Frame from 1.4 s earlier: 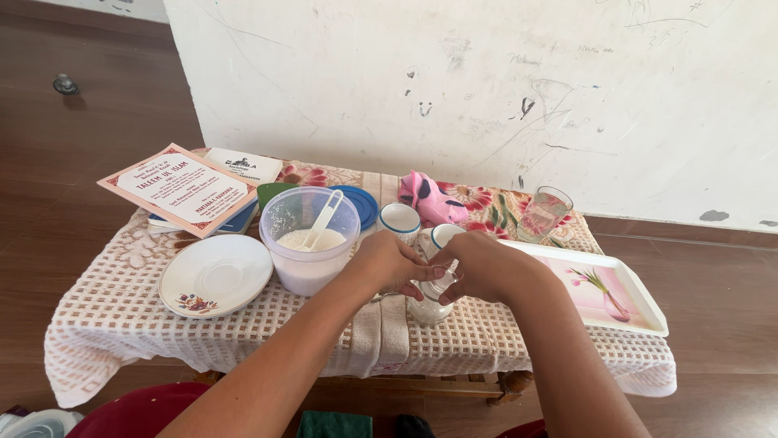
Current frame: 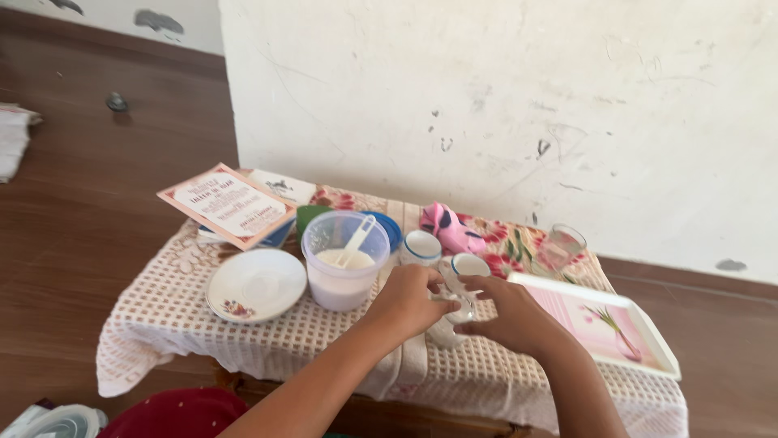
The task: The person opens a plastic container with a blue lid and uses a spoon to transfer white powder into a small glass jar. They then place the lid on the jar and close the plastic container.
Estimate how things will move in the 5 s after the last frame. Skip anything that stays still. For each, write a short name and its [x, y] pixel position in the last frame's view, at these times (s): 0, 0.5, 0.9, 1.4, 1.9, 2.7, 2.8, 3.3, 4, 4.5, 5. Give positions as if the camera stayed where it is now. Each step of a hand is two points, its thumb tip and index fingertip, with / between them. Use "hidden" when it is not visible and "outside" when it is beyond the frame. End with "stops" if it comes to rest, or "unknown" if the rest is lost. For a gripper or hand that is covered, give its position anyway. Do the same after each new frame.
round blue plastic lid: [388, 229] [388, 229] [383, 217] [381, 216] [399, 187] [367, 233] [366, 234] [357, 238] [355, 238] [357, 248] [358, 247]
translucent plastic powder container: [344, 264] [344, 264] [356, 267] [359, 268] [360, 272] [350, 278] [349, 279] [349, 281] [349, 283] [349, 291] [351, 291]
left hand: [455, 308]/[439, 294] [376, 237]/[373, 220] [381, 267]/[341, 210] [384, 263]/[342, 212] [386, 240]/[349, 202] [332, 212]/[328, 208] [330, 220]/[328, 216] [324, 215]/[316, 226] [323, 217]/[325, 222] [335, 213]/[328, 235] [335, 213]/[335, 230]
right hand: [455, 331]/[461, 278] [403, 250]/[406, 239] [393, 253]/[402, 251] [383, 253]/[390, 248] [405, 199]/[411, 193] [391, 214]/[390, 205] [389, 214]/[391, 204] [378, 217]/[381, 210] [379, 220]/[365, 201] [377, 211]/[381, 229] [377, 213]/[375, 236]

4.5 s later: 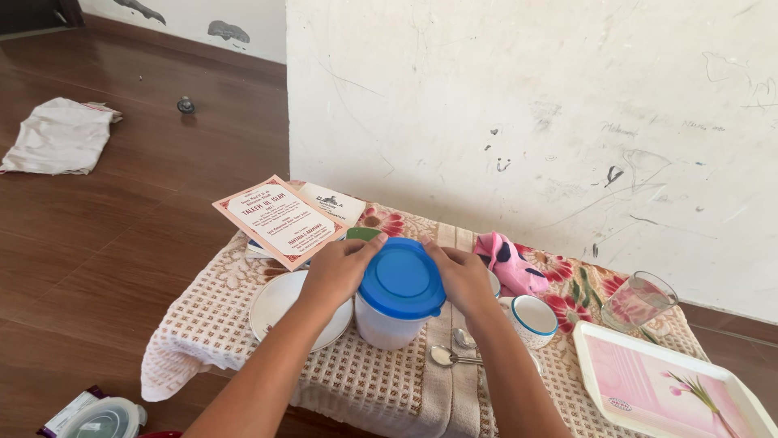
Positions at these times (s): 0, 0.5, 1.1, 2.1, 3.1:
left hand: [383, 239]/[372, 260] [382, 238]/[380, 256] [386, 242]/[364, 270] [400, 264]/[378, 240] [414, 286]/[377, 225]
right hand: [428, 241]/[428, 258] [427, 241]/[421, 265] [428, 244]/[436, 280] [420, 245]/[426, 239] [412, 280]/[431, 238]

